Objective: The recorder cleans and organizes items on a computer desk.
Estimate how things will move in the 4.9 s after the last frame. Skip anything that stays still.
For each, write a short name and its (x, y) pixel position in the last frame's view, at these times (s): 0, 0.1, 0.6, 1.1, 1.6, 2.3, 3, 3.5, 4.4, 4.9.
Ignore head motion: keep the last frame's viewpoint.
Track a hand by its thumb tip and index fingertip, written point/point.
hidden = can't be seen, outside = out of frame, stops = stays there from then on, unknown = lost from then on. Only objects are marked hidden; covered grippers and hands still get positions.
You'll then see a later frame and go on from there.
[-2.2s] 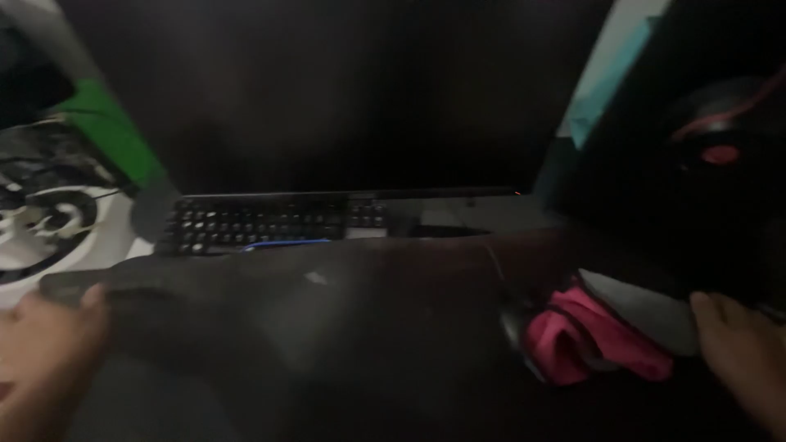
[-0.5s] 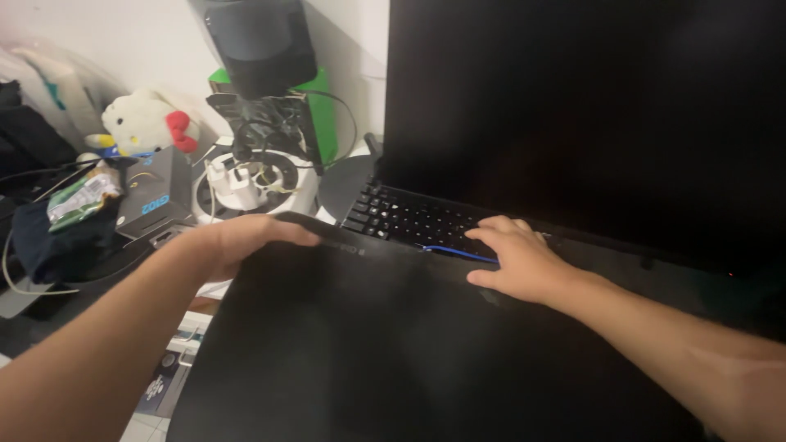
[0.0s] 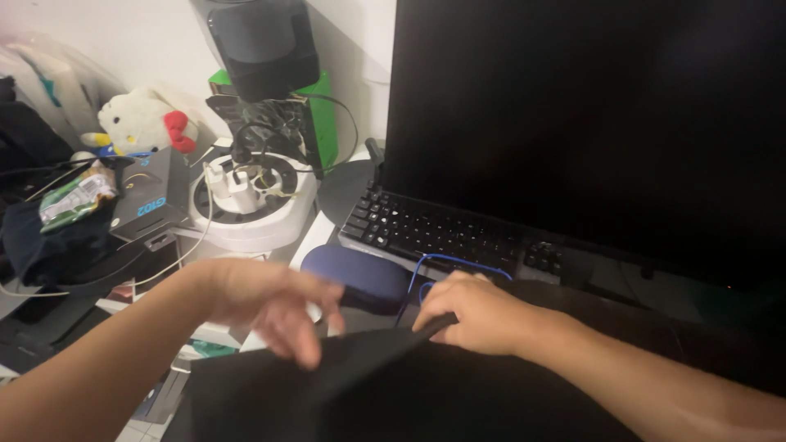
large black desk mat: (442, 395) (446, 397) (450, 380) (492, 381) (513, 366) (495, 374) (513, 389) (484, 376) (474, 376) (474, 380)
dark blue glasses case: (356, 275) (366, 278) (369, 277) (521, 282) (689, 365) (718, 373) (729, 334) stops
left hand: (330, 303)/(338, 327) (344, 283)/(323, 278) (346, 303)/(352, 252) (509, 321)/(479, 271) (707, 394)/(626, 346) (422, 295)/(408, 248) (438, 366)/(438, 353) (420, 341)/(425, 335) (422, 338)/(393, 299) (431, 297)/(423, 292)
right hand: (435, 345)/(419, 334) (441, 348)/(421, 338) (449, 341)/(432, 298) (527, 317)/(523, 284) (668, 331)/(649, 336) (681, 324)/(709, 306) (520, 288)/(531, 279) (471, 303)/(501, 291) (473, 308)/(494, 270) (471, 318)/(489, 302)

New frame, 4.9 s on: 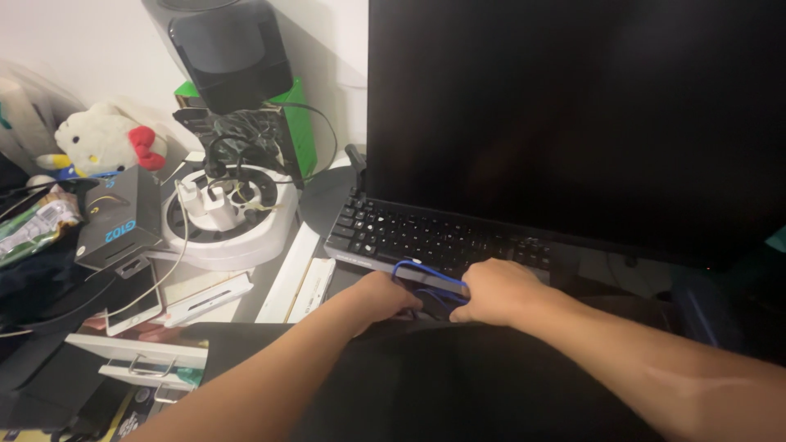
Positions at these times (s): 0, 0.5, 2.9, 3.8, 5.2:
blue cable: (430, 280) (441, 280) (626, 185) (464, 348) (728, 254)
purple-handled scissors: hidden hidden hidden (327, 290) (549, 360)
small white box: (312, 289) (312, 289) (322, 273) (313, 273) (551, 228)
left hand: (416, 303)/(408, 298) (431, 292)/(426, 286) (328, 316)/(308, 310) (325, 309)/(310, 310) (579, 271)/(561, 253)
right hand: (457, 323)/(475, 304) (456, 321)/(464, 285) outside (450, 304)/(437, 295) (719, 193)/(710, 207)

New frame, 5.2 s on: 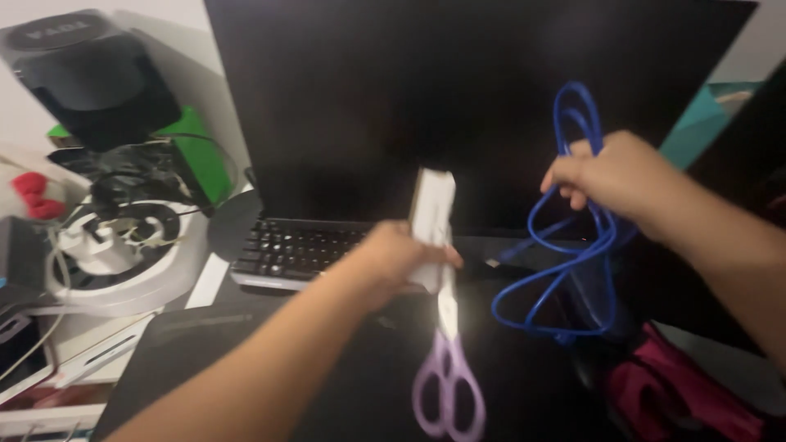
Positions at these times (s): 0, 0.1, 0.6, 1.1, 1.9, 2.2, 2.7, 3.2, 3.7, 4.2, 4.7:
black mechanical keyboard: (338, 255) (338, 255) (338, 255) (338, 255) (335, 252) (332, 247) (333, 250) (333, 252) (329, 258) (318, 261) (314, 260)
blue cable: (571, 227) (581, 250) (562, 287) (530, 257) stops
purple-handled scissors: (447, 350) (476, 366) (519, 394) (518, 387) (481, 381) stops
small white box: (431, 227) (462, 255) (500, 295) (515, 291) (464, 309) stops
left hand: (455, 262)/(443, 248) (483, 286)/(474, 277) (517, 314)/(508, 317) (458, 312)/(441, 303) (226, 249)/(227, 263) (214, 237)/(225, 256) (226, 240)/(232, 254) (232, 230)/(226, 249) (220, 243)/(214, 270) (208, 247)/(234, 269) (205, 240)/(238, 264)
right hand: (554, 176)/(551, 189) (565, 195)/(571, 208) (558, 260)/(582, 224) (517, 356)/(511, 340) (438, 280)/(450, 260) (432, 254)/(445, 260) (433, 258)/(451, 269) (426, 261)/(448, 254) (431, 294)/(459, 278) (453, 309)/(459, 295) (432, 287)/(439, 291)

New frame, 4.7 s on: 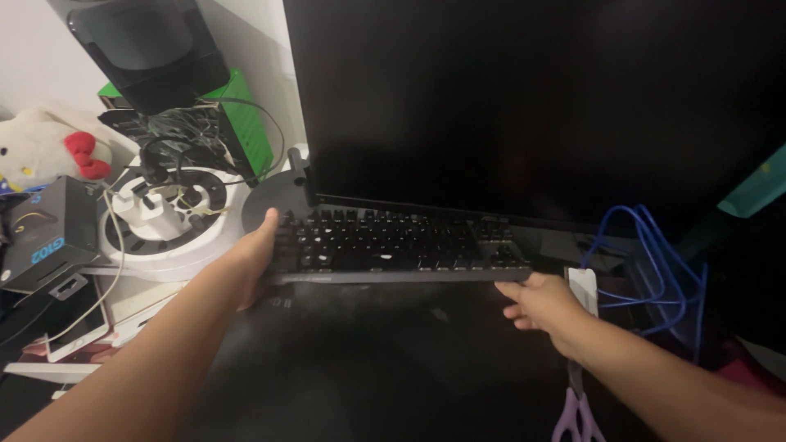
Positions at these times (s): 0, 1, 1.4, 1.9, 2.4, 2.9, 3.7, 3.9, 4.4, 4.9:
large black desk mat: (436, 366) (436, 366) (436, 366) (436, 366) (430, 334) (429, 330) (444, 323) (444, 361) (446, 423) (452, 423)
black mechanical keyboard: (398, 248) (401, 258) (397, 342) (419, 393) (438, 374) stops
small white box: (583, 292) (583, 292) (583, 292) (583, 292) (551, 295) (599, 300) stops
left hand: (273, 213)/(301, 240) (281, 199)/(280, 236) (246, 280)/(265, 306) (270, 353)/(264, 346) (321, 296)/(310, 273) (322, 293)/(315, 278) (348, 257)/(343, 248) (356, 247)/(350, 239) (361, 239)/(356, 232) (359, 231)/(355, 225)
right hand: (500, 284)/(503, 287) (525, 250)/(522, 276) (538, 328)/(525, 355) (556, 404)/(562, 402) (537, 308)/(545, 303) (536, 309)/(549, 295) (550, 285)/(557, 278) (556, 279)/(564, 275) (563, 265)/(572, 261) (559, 261)/(568, 256)

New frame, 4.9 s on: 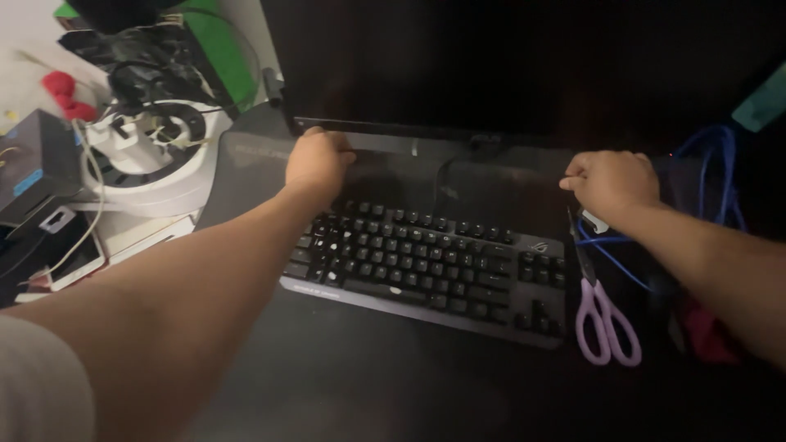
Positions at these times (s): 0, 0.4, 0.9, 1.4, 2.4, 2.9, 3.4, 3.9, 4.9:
large black desk mat: (454, 350) (455, 349) (492, 362) (475, 344) (480, 339) (488, 341) (502, 348) (497, 334) (489, 335)
left hand: (350, 157)/(347, 151) (382, 175)/(374, 159) (576, 250)/(573, 233) outside/(670, 391) (475, 426)/(493, 380) outside/(518, 379) outside/(517, 372) outside/(536, 373) (494, 422)/(502, 350)
right hand: (562, 182)/(573, 177) (623, 213)/(623, 190) outside outside outside outside unknown

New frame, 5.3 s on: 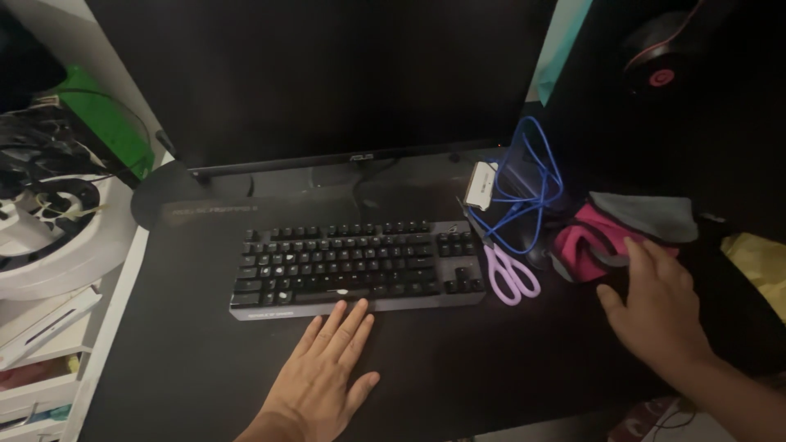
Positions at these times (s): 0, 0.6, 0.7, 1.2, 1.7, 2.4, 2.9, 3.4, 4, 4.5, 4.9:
large black desk mat: (418, 325) (418, 325) (418, 325) (405, 318) (392, 319) (381, 323) (381, 323) (381, 323) (280, 234) (248, 248) (251, 251)
black mechanical keyboard: (359, 268) (359, 268) (359, 268) (359, 268) (359, 268) (351, 262) (367, 269) (366, 288) (350, 300) stops
left hand: (378, 376)/(368, 313) (288, 349)/(257, 293) (228, 335)/(185, 302) (130, 330)/(94, 339) (135, 335)/(111, 353) (228, 243)/(234, 266) (234, 241)/(242, 278) (218, 263)/(230, 304) (193, 201)/(185, 204) (192, 181)/(173, 171) (197, 174)/(187, 168)
right hand: (602, 289)/(634, 238) (525, 299)/(542, 243) (507, 306)/(519, 245) (437, 336)/(426, 268) (405, 367)/(396, 301) (423, 260)/(459, 219) (437, 236)/(469, 219) (446, 250)/(464, 230) (309, 236)/(310, 199) (256, 242)/(259, 207) (245, 248)/(258, 215)

